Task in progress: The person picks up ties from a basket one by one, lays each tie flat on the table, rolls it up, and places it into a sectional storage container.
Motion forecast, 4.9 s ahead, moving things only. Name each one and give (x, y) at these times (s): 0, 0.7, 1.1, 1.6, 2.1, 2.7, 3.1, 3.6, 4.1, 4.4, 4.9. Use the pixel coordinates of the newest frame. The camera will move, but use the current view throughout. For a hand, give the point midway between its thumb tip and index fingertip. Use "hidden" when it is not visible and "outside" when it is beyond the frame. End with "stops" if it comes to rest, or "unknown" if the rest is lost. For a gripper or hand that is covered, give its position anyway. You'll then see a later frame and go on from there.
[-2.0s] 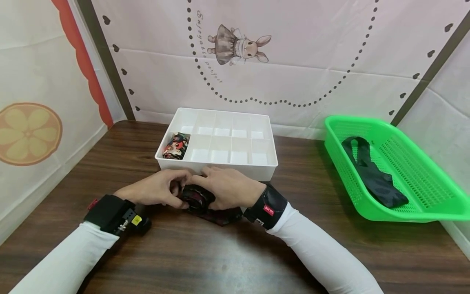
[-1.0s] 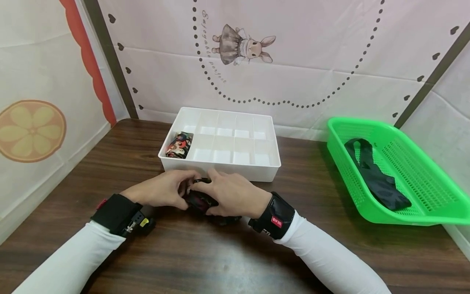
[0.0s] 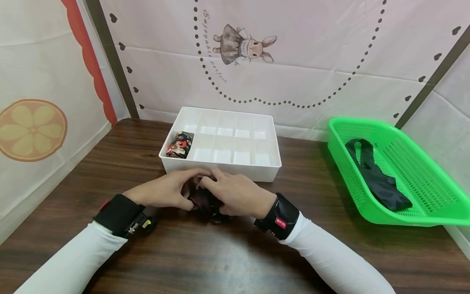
dark maroon patterned tie: (203, 202) (206, 203) (207, 201) (208, 201) (209, 202) (202, 194) (201, 172) (207, 134) (207, 141) stops
left hand: (195, 192) (196, 196) (196, 198) (195, 198) (197, 198) (201, 181) (197, 166) (194, 134) (192, 136) (194, 142) (193, 141)
right hand: (202, 197) (197, 203) (202, 201) (201, 201) (202, 202) (196, 189) (196, 171) (222, 147) (225, 146) (221, 151) (217, 157)

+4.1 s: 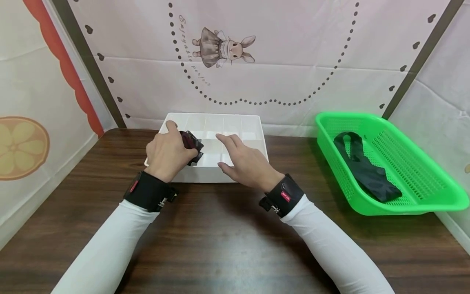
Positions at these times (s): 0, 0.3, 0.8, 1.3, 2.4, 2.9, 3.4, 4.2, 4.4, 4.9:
left hand: (176, 142) (178, 147) (178, 146) (179, 147) (187, 156) (179, 143) (174, 144) (181, 150) stops
right hand: (209, 149) (206, 155) (203, 161) (201, 162) (201, 164) (201, 165) (202, 166) (201, 169) stops

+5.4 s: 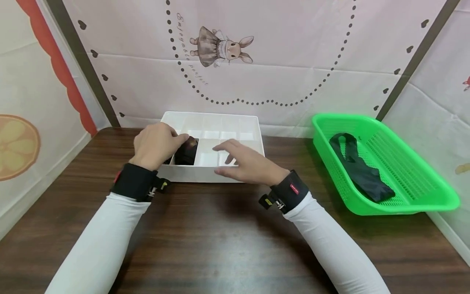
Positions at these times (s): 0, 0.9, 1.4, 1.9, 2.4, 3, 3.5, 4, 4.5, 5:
dark green leaf-patterned tie: (361, 171) (361, 171) (363, 174) (362, 173) (372, 138) (339, 141) (300, 143) (259, 223) (244, 218) (222, 211)
left hand: (172, 144) (243, 195) (242, 212) (240, 208) (241, 204) (272, 183) (191, 187) (167, 192) (149, 180) (129, 178)
right hand: (207, 159) (328, 122) (340, 161) (339, 163) (338, 113) unknown

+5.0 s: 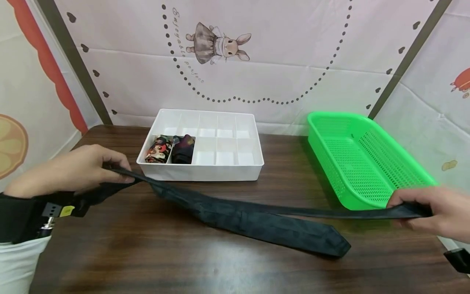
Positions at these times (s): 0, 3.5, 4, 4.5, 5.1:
dark green leaf-patterned tie: (220, 212) (208, 216) (249, 225) (251, 228) (284, 229)
right hand: (380, 220) (325, 241) (371, 239) (317, 237) (151, 209)

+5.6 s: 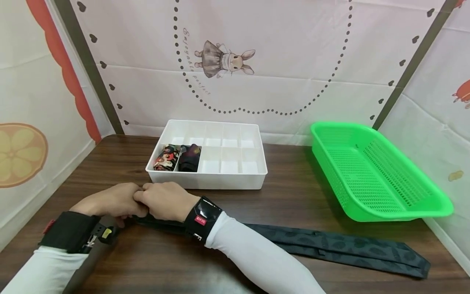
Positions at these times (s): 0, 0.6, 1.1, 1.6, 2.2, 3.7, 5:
dark green leaf-patterned tie: (279, 237) (280, 237) (287, 239) (290, 239) (292, 241) stops
left hand: (136, 212) (139, 213) (142, 217) (139, 219) (141, 219) (142, 220) (146, 218)
right hand: (136, 205) (138, 207) (143, 210) (145, 211) (143, 217) (145, 218) (146, 219)

